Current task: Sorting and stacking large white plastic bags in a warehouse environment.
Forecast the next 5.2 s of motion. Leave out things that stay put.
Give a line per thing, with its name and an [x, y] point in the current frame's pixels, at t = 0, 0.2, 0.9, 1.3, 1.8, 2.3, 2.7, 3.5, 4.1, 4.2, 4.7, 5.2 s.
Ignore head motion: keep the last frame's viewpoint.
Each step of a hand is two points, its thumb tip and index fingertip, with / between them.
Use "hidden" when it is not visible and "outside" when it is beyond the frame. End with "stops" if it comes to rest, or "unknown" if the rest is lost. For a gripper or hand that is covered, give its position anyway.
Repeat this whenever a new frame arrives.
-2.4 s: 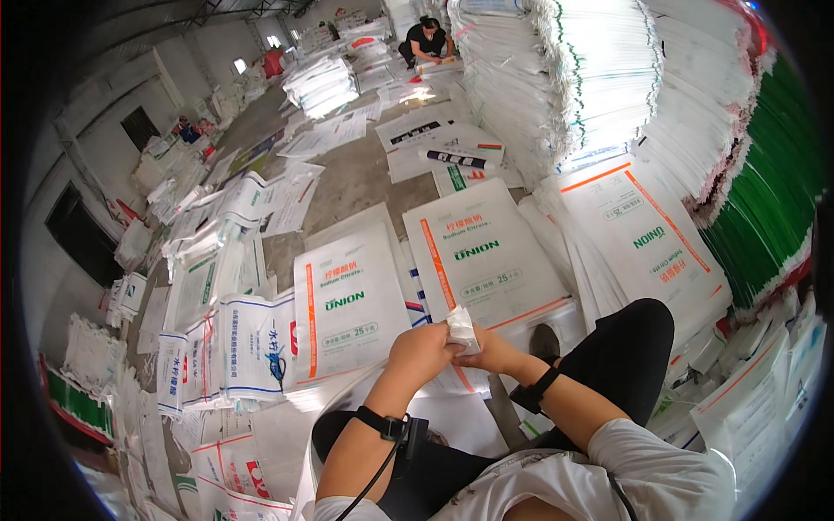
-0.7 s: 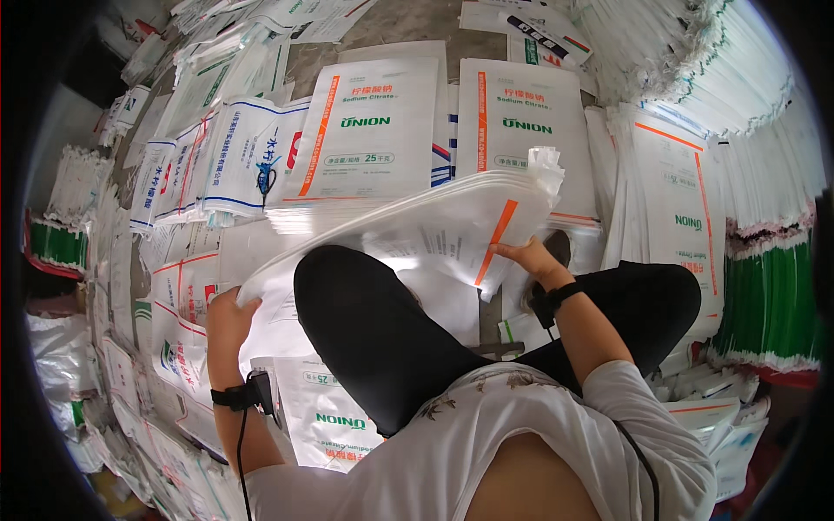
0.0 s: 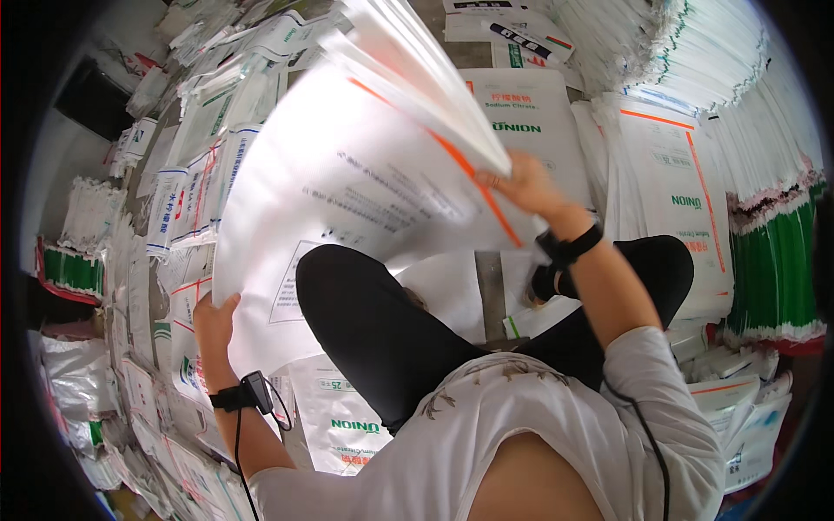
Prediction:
bundle of white bags with orange stripes: [358, 189] [365, 147] [365, 114] [364, 154] [365, 159] [360, 161] [363, 166] [370, 170] [373, 169] [374, 167] [382, 149] [382, 149]
left hand: [235, 297]/[225, 291] [228, 264]/[219, 257] [323, 158]/[323, 147] [323, 221]/[338, 209] [334, 214]/[328, 222] [318, 212]/[315, 216] [318, 218]/[315, 223] [294, 212]/[280, 206] [302, 226]/[289, 230] [297, 230]/[285, 233] [300, 172]/[297, 166] [376, 15]/[385, 11]
right hand: [479, 176]/[484, 159] [482, 72]/[485, 57] [348, 134]/[335, 125] [358, 206]/[350, 196] [375, 211]/[361, 198] [404, 206]/[384, 199] [411, 215]/[388, 211] [401, 219]/[395, 204] [414, 214]/[435, 213] [413, 217]/[432, 214] [487, 143]/[492, 136] [682, 229]/[680, 227]

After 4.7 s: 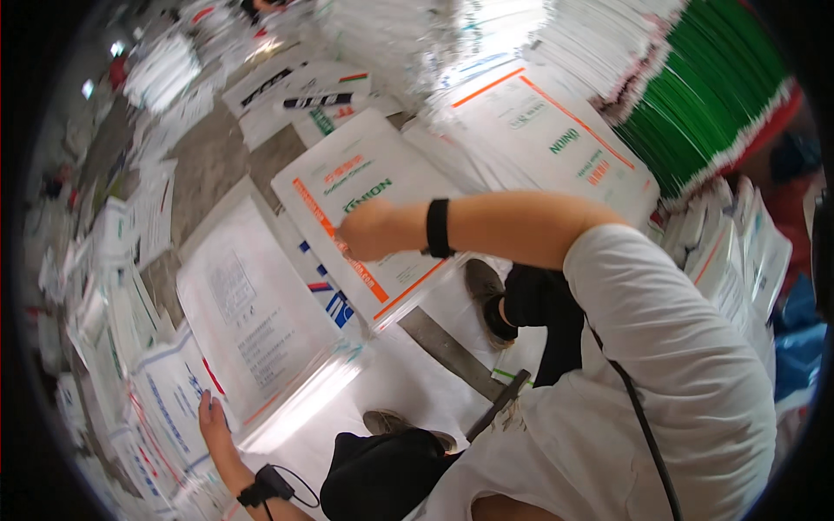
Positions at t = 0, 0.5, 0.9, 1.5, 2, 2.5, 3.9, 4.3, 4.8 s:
single white UNION bag with orange stripes: [554, 143] [554, 143] [554, 143] [549, 142] [550, 145] [553, 149] [542, 153] [538, 145] [636, 158]
left hand: [215, 403]/[207, 395] [114, 400]/[118, 316] [327, 348]/[317, 332] [332, 352]/[322, 340] [314, 356]/[312, 342] [336, 356]/[328, 344] [348, 358]/[332, 348] [346, 359]/[336, 346] [363, 348]/[353, 335]
right hand: [351, 259]/[350, 244] [579, 174]/[574, 172] [595, 238]/[602, 236] [591, 207]/[591, 215] [600, 205]/[595, 214] [582, 222]/[600, 196] [605, 234]/[602, 234] [576, 206]/[573, 212] [722, 179]/[721, 181]

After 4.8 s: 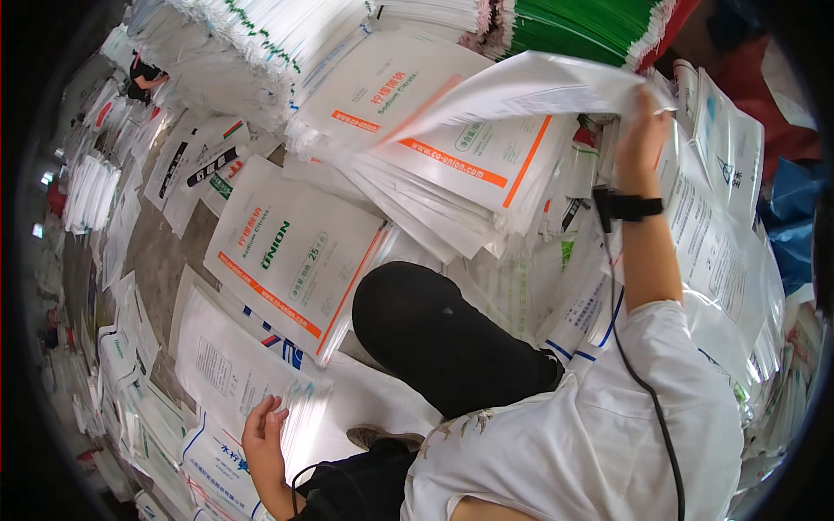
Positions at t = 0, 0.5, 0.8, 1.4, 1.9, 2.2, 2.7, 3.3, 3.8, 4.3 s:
single white UNION bag with orange stripes: [521, 94] [611, 47] [526, 103] [453, 190] [460, 192] [450, 183] [445, 149] [446, 95] [459, 124] [465, 130]
left hand: [268, 414]/[267, 401] [273, 413]/[271, 398] [276, 420]/[273, 408] [277, 409]/[274, 398] [295, 408]/[287, 390] [366, 440]/[349, 416] [406, 447]/[390, 415] [355, 275]/[357, 253] [448, 190]/[428, 169] [491, 170]/[500, 142]
right hand: [639, 87]/[640, 88] outside [406, 34]/[412, 34] [423, 165]/[426, 158] [509, 295]/[505, 296] [499, 273]/[500, 276] [522, 199]/[520, 200] [525, 103]/[521, 100] [527, 169]/[533, 167] [528, 189]/[534, 180]

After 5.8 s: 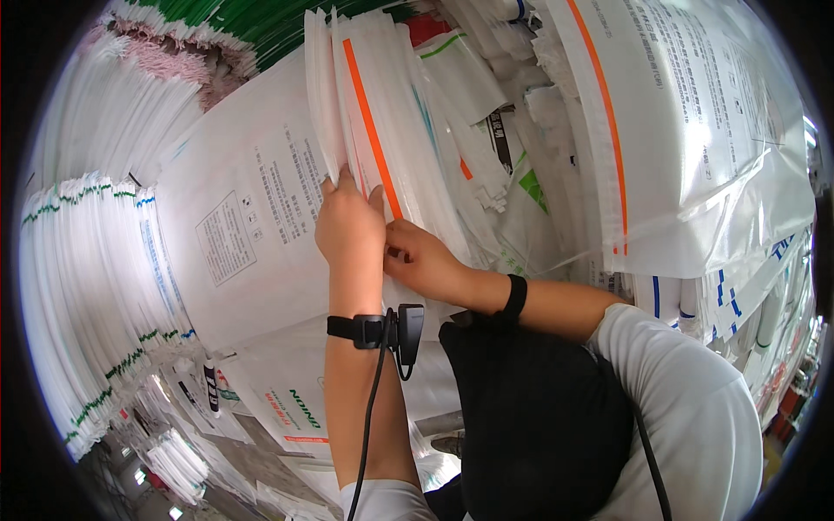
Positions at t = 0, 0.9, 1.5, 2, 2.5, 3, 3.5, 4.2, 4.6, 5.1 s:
bundle of white bags with orange stripes: [274, 202] [250, 216] [249, 217] [265, 218] [263, 219] [230, 221] [284, 246] [238, 298] hidden hidden
left hand: [366, 193]/[344, 172] [272, 239]/[273, 207] [276, 239]/[253, 202] [357, 204]/[350, 179] [376, 196]/[334, 176] [265, 253]/[246, 227] [463, 269]/[432, 218] [365, 483]/[329, 467] outside outside
right hand: [381, 262]/[375, 246] [406, 190]/[411, 191] [407, 211]/[412, 182] [376, 257]/[373, 235] [381, 260]/[371, 246] [404, 196]/[390, 199] [399, 167]/[404, 161] [233, 208]/[234, 167] unknown

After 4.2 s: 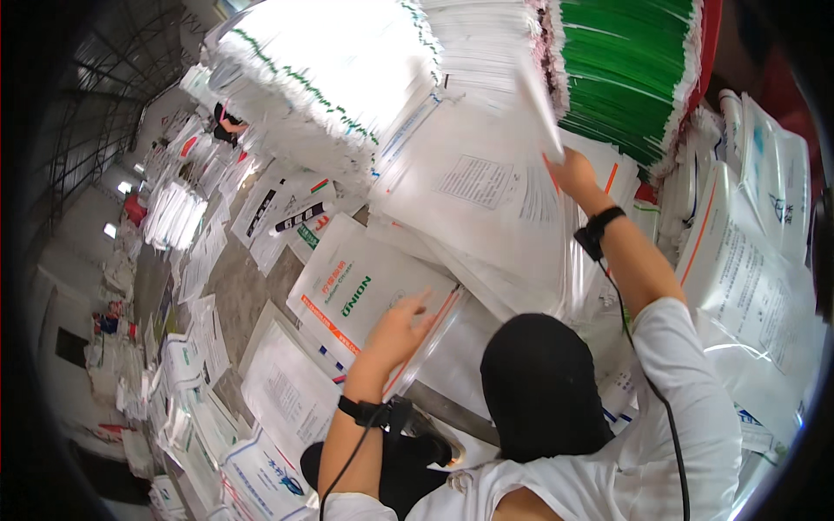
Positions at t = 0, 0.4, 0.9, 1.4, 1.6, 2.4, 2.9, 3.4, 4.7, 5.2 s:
bundle of white bags with orange stripes: [489, 189] [367, 188] [341, 376] [286, 365] [247, 431] [336, 460] [332, 467] [345, 466] [363, 446] [366, 444]
left hand: [430, 322]/[426, 291] [339, 313]/[284, 280] [362, 452]/[350, 420] [238, 406]/[233, 406] [185, 484]/[177, 477] outside outside outside [364, 427]/[347, 420] [363, 421]/[346, 417]
right hand: [546, 163]/[555, 153] [475, 63]/[438, 35] [214, 18]/outside unknown

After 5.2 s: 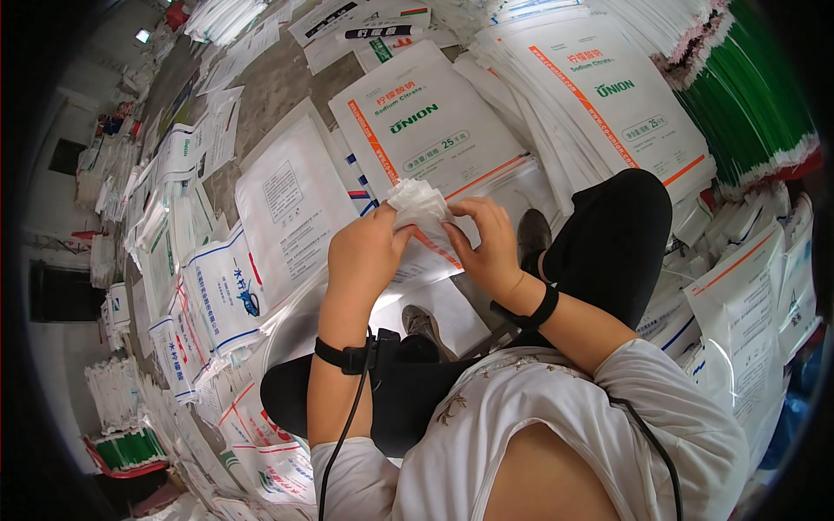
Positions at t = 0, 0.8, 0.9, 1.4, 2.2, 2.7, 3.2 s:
bundle of white bags with orange stripes: [404, 260] [402, 264] [410, 264] [413, 263] [407, 263] [391, 259] [337, 291]
left hand: [412, 230]/[393, 219] [405, 211]/[393, 227] [409, 213]/[397, 227] [412, 231]/[401, 220] [417, 234]/[411, 214] [403, 247]/[393, 224] [261, 353]/[253, 346]
right hand: [448, 227]/[456, 211] [444, 236]/[441, 223] [438, 235]/[435, 222] [436, 226]/[442, 209] [443, 225]/[456, 183] [418, 250]/[413, 233] [423, 240]/[420, 227]

